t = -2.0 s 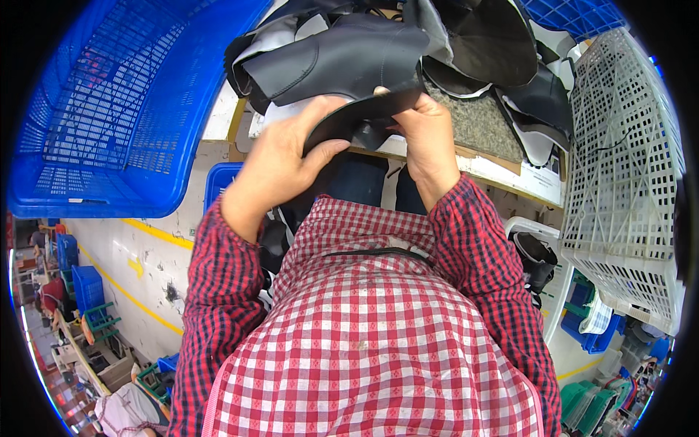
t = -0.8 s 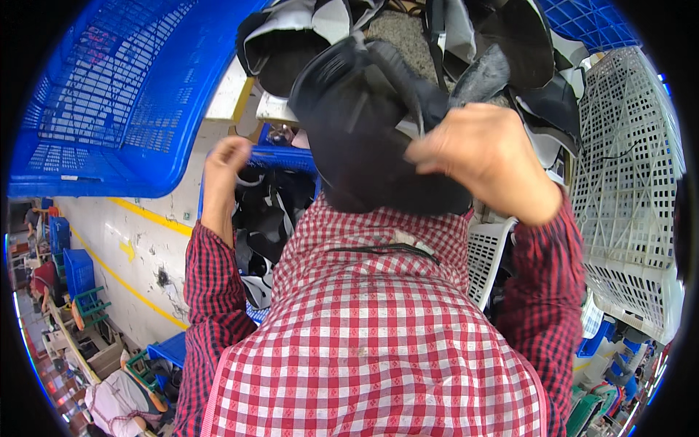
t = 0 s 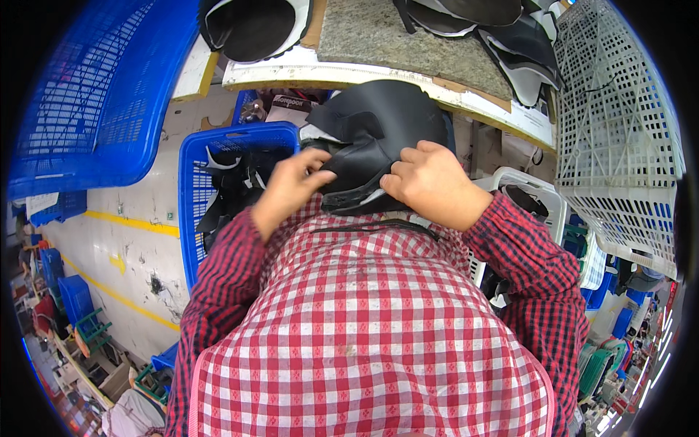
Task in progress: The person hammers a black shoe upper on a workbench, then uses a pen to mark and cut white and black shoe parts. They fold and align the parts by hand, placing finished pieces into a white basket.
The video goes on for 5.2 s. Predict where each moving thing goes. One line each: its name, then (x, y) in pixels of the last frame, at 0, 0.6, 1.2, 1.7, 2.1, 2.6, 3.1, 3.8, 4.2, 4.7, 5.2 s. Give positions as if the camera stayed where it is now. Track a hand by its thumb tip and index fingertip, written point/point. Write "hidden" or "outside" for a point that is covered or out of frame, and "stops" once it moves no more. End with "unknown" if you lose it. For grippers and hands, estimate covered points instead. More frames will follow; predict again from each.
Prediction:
black shoe upper with white lining: (377, 142) (381, 132) (377, 136) (378, 138) (377, 140) (379, 141) (378, 143) (388, 157) (395, 158) (401, 151) (400, 149)
left hand: (332, 173)/(329, 154) (358, 165)/(366, 157) (359, 171)/(371, 158) (359, 177)/(369, 163) (357, 177)/(366, 167) (358, 175)/(366, 166) (374, 174)/(376, 173) (349, 104)/(356, 127) (369, 142)/(377, 140) (375, 127)/(388, 130) (368, 133)/(389, 131)
right hand: (401, 189)/(400, 186) (385, 163)/(395, 165) (378, 166)/(393, 171) (378, 169)/(393, 173) (379, 170)/(393, 175) (382, 171)/(395, 176) (399, 166)/(398, 172) (404, 167)/(422, 165) (416, 176)/(425, 170) (409, 165)/(402, 160) (400, 165)/(396, 163)

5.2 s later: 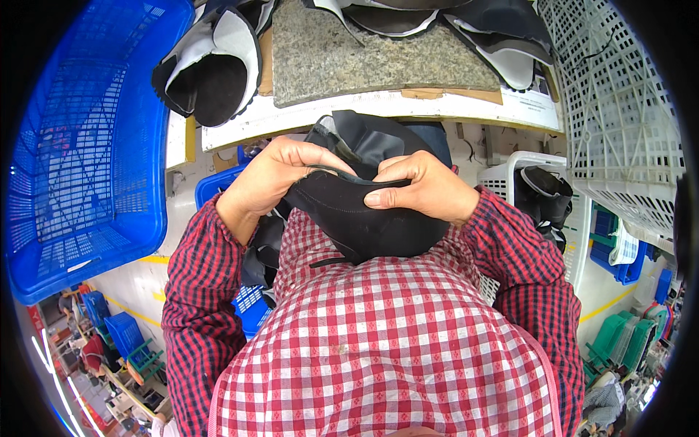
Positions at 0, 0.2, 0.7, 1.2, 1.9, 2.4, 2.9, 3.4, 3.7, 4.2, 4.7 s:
black shoe upper with white lining: (366, 189) (366, 190) (368, 186) (356, 190) (353, 194) (365, 189) (369, 190) (359, 192) (363, 189) (325, 193) (230, 241)
left hand: (328, 182)/(350, 174) (330, 182)/(350, 177) (324, 187)/(328, 156) (333, 198)/(324, 165) (346, 186)/(339, 183) (347, 178)/(351, 163) (349, 189)/(345, 177) (334, 201)/(337, 189) (332, 197)/(334, 184) (224, 154)/(236, 155) (251, 195)/(268, 177)
right hand: (367, 206)/(368, 201) (366, 208)/(366, 203) (373, 201)/(373, 196) (344, 206)/(357, 183) (355, 195)/(368, 182) (368, 203)/(382, 189) (359, 207)/(373, 193) (369, 195)/(379, 186) (380, 205)/(384, 195) (363, 200)/(367, 172) (280, 197)/(269, 150)

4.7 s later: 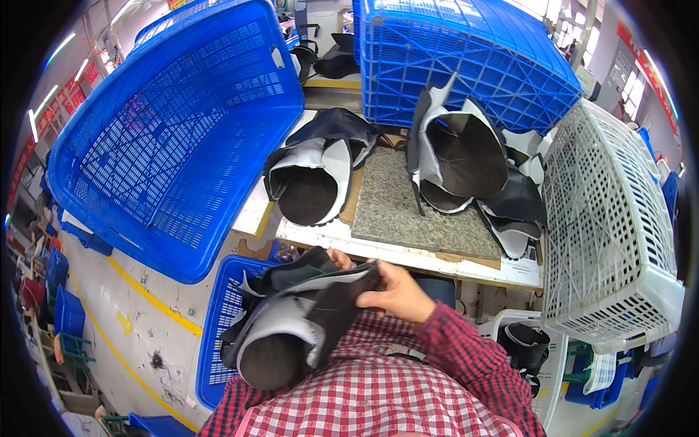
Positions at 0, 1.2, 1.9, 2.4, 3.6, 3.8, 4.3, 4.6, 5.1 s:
black shoe upper with white lining: (297, 315) (353, 302) (395, 318) (388, 310) (388, 312) (386, 313) (377, 313) (380, 309) (387, 310)
left hand: (332, 289)/(342, 282) (331, 262)/(329, 261) (375, 311)/(383, 305) (376, 320)/(384, 294) (379, 307)/(379, 300) (380, 304)/(380, 298) (375, 313)/(374, 306) (374, 328)/(372, 321) (409, 312)/(416, 307)
right hand: (354, 298)/(357, 265) (396, 322)/(402, 297) (416, 330)/(427, 303) (415, 314)/(427, 302) (423, 314)/(429, 304) (435, 314)/(430, 296) (393, 318)/(393, 305) (397, 305)/(399, 299) (417, 307)/(421, 301)

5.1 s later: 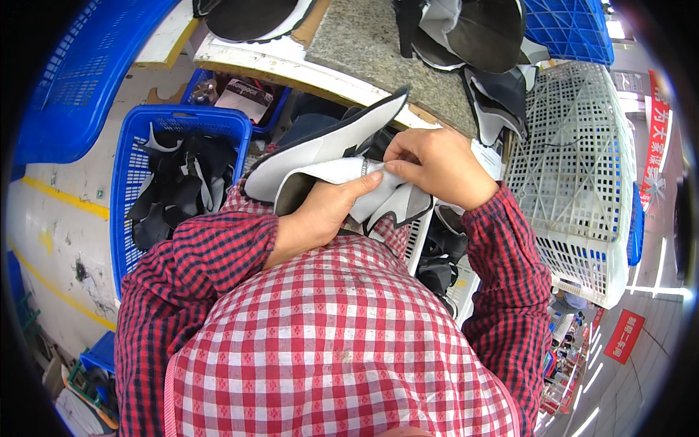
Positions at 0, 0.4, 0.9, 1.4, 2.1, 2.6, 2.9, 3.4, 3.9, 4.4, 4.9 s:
black shoe upper with white lining: (344, 166) (348, 167) (363, 173) (369, 183) (370, 178) (386, 178) (398, 170) (362, 159) (360, 170) (389, 173) (369, 193)
left hand: (376, 173)/(382, 167) (376, 181)/(378, 165) (360, 222)/(353, 207) (369, 187)/(380, 166) (359, 191)/(360, 177) (358, 176)/(374, 162) (342, 214)/(360, 204) (345, 205)/(372, 192) (354, 160)/(404, 106) (353, 178)/(360, 165) (360, 227)/(364, 222)
right hand: (391, 169)/(396, 161) (384, 170)/(393, 163) (392, 160)/(397, 162) (380, 170)/(381, 168) (435, 173)/(422, 153) (437, 237)/(456, 221) (431, 242)/(432, 214) (402, 220)/(402, 205) (382, 190)/(385, 179) (419, 174)/(427, 160) (411, 137)/(408, 147)

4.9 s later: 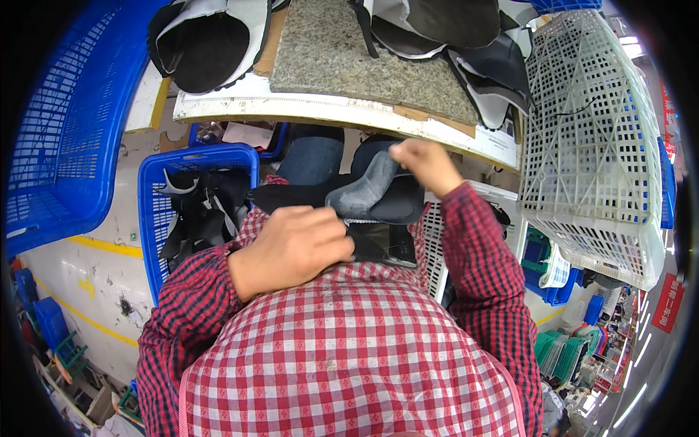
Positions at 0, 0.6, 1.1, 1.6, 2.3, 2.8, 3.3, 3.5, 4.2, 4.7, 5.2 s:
black shoe upper with white lining: (360, 210) (364, 180) (353, 193) (348, 204) (340, 201) (347, 209) (347, 209) (347, 209) (347, 211) (336, 202) (335, 202)
left hand: (346, 250)/(347, 246) (348, 171)/(356, 155) (337, 240)/(343, 235) (353, 186)/(356, 185) (326, 189)/(331, 182) (333, 196)/(341, 190) (332, 198)/(339, 189) (331, 198)/(337, 189) (340, 199)/(339, 191) (322, 208)/(326, 193) (333, 181)/(339, 182)
right hand: (403, 139)/(404, 149) (349, 213)/(364, 203) (371, 194)/(363, 183) (368, 224)/(366, 211) (360, 202)/(362, 184) (366, 196)/(373, 175) (365, 201)/(371, 177) (366, 199)/(372, 177) (361, 196)/(369, 170) (370, 199)/(373, 168) (368, 199)/(376, 174)

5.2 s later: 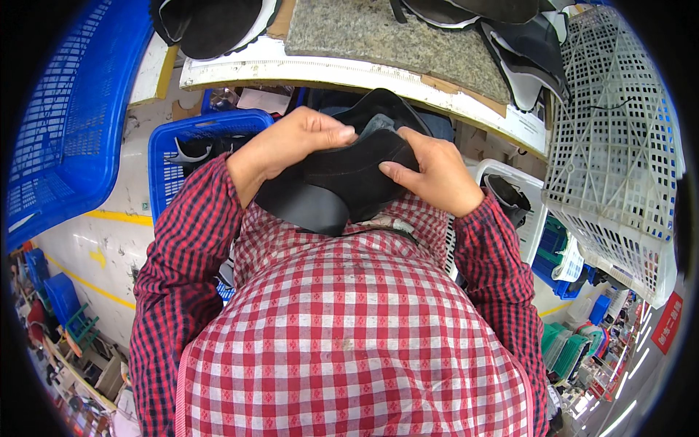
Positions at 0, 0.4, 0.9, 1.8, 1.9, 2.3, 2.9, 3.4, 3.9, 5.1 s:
black shoe upper with white lining: (349, 169) (359, 168) (359, 172) (356, 176) (354, 177) (355, 178) (353, 177) (192, 96) hidden hidden
black shoe upper with white lining: (216, 24) (216, 24) (216, 24) (216, 24) (216, 24) (216, 24) (216, 24) (216, 24) outside (321, 37)
left hand: (349, 147)/(355, 148) (361, 135)/(372, 130) (351, 139)/(365, 131) (371, 155)/(355, 153) (371, 159)/(357, 155) (360, 173)/(354, 168) (346, 171)/(348, 160) (112, 145)/(108, 121) unknown
right hand: (385, 168)/(396, 142) (389, 157)/(407, 138) (386, 159)/(399, 136) (388, 146)/(397, 147) (385, 146)/(393, 144) (403, 134)/(404, 137) (395, 151)/(398, 150) (513, 100)/(497, 111) (349, 154)/(350, 148) (378, 67)/(384, 47)

